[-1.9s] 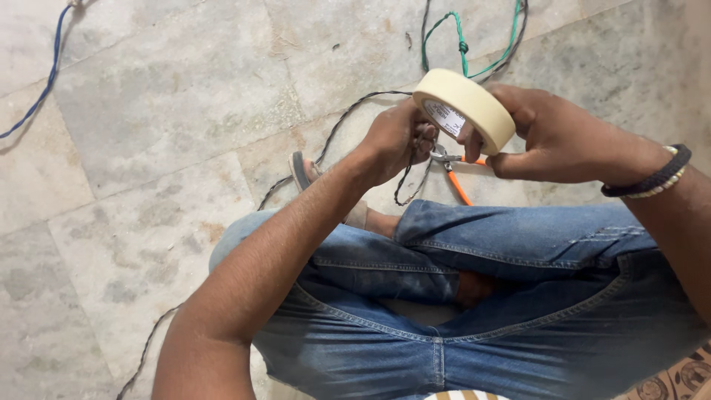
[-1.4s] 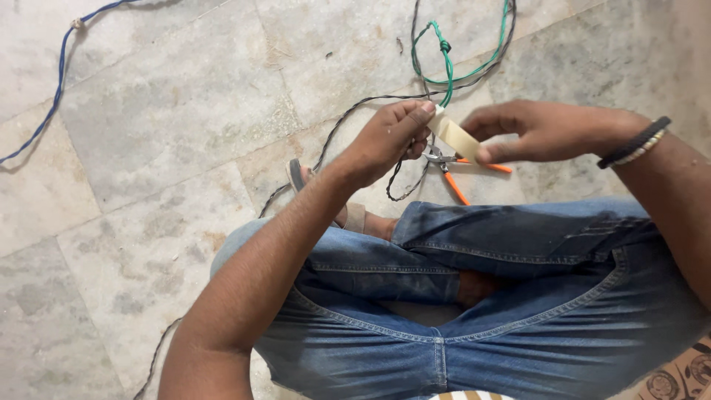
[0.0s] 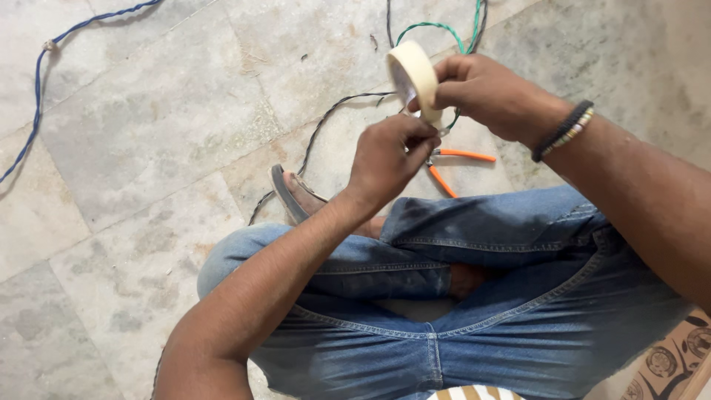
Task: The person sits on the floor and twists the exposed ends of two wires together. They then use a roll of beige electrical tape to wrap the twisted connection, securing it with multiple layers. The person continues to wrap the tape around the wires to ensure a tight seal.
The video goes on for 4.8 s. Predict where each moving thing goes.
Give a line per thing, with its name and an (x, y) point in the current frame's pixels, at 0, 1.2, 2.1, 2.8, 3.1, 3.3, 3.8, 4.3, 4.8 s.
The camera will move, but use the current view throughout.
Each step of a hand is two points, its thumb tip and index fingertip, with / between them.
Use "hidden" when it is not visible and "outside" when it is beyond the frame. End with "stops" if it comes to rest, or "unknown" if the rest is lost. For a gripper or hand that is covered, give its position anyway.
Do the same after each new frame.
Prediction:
roll of beige tape: (414, 80) (414, 128) (419, 118) (417, 140) (445, 156) (467, 168) (395, 111) (414, 66) (401, 66)
spliced green and black wires: (443, 132) (404, 106) (413, 98) (430, 113) (451, 138) (475, 161) (471, 144) (440, 114) (406, 138)
left hand: (437, 141)/(431, 135) (404, 118)/(398, 123) (408, 106)/(416, 101) (419, 125)/(426, 111) (436, 146)/(443, 142) (443, 171)/(454, 163) (455, 155)/(457, 146) (426, 123)/(406, 112) (413, 112)/(427, 123)
right hand: (429, 99)/(419, 92) (415, 134)/(400, 105) (418, 115)/(411, 128) (454, 136)/(457, 99) (423, 112)/(433, 102) (436, 138)/(451, 134) (421, 109)/(417, 74) (441, 58)/(423, 37) (437, 99)/(425, 84)

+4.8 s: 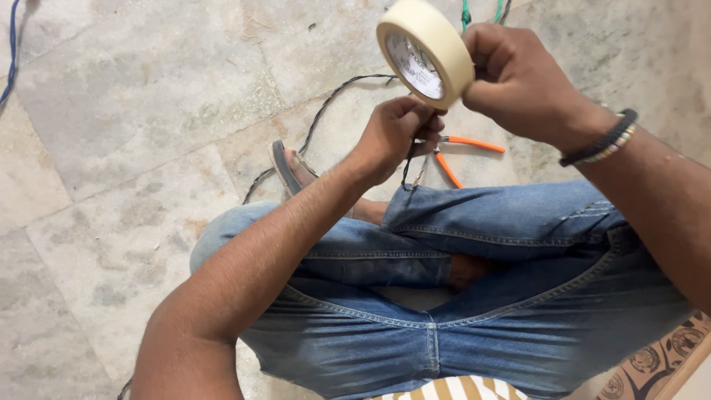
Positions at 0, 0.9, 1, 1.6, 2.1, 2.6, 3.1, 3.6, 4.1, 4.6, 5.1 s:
roll of beige tape: (424, 53) (448, 121) (447, 70) hidden hidden (440, 123) (445, 103) (464, 96) (450, 142) (462, 170) (453, 94)
spliced green and black wires: (420, 131) (460, 107) (464, 105) (488, 146) (488, 170) (478, 156) (468, 146) (425, 152) (456, 106) (481, 144) (478, 130)
left hand: (429, 104)/(443, 116) (454, 121)/(450, 124) (460, 127)/(449, 123) (472, 158)/(466, 150) (470, 179)/(468, 173) (465, 157)/(460, 154) (450, 152)/(446, 158) (436, 118)/(440, 129) (434, 110)/(437, 113) (466, 147)/(463, 143) (459, 133)/(455, 133)
right hand: (459, 91)/(448, 75) (497, 149)/(486, 141) (487, 138)/(482, 125) (455, 123)/(481, 112) (478, 165)/(497, 174) (457, 138)/(475, 135) (446, 96)/(465, 58) (467, 156)/(480, 118) (491, 196)/(481, 155) (461, 118)/(486, 115) (461, 81)/(480, 27)

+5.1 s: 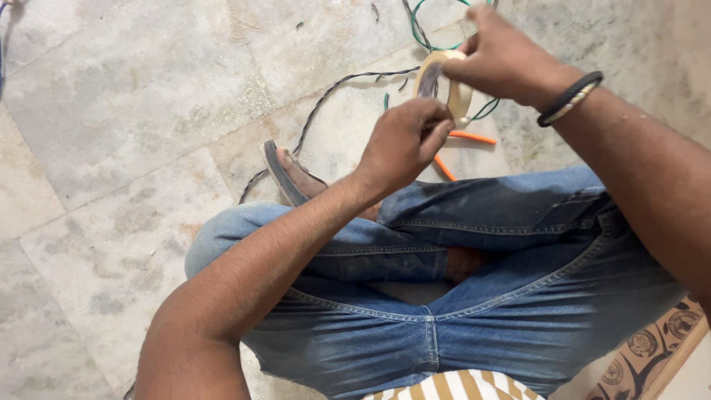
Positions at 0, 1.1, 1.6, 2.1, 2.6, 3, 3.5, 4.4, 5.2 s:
roll of beige tape: (442, 84) (447, 131) (458, 165) (440, 40) (440, 106) (444, 96) (434, 95) hidden hidden
spliced green and black wires: (468, 120) (466, 109) (481, 139) (423, 89) (437, 60) (444, 75) (423, 97) (421, 68) (355, 24)
left hand: (449, 124)/(445, 124) (438, 108)/(439, 109) (455, 137)/(452, 137) (418, 84)/(419, 90) (411, 66)/(415, 67) (425, 83)/(423, 92) (432, 111)/(403, 116) (420, 79)/(415, 64) (366, 29)/(356, 24)
right hand: (450, 71)/(467, 15) (467, 59)/(475, 49) (448, 125)/(444, 106) (434, 89)/(458, 5) (437, 73)/(421, 91) (433, 95)/(432, 89) (430, 124)/(433, 74) (427, 83)/(422, 86) (479, 67)/(481, 62)

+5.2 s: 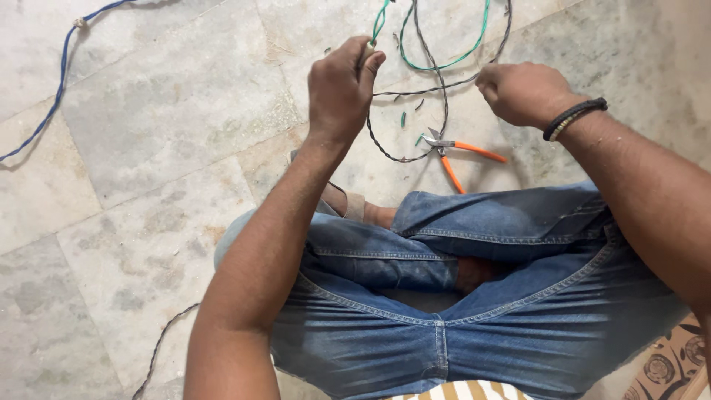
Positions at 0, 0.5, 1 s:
spliced green and black wires: (372, 47) (379, 52) (445, 65)
left hand: (382, 51)/(373, 47) (391, 64)/(381, 55) (436, 74)/(445, 62)
right hand: (484, 88)/(486, 85) (471, 126)/(470, 111) (456, 153)/(469, 123)

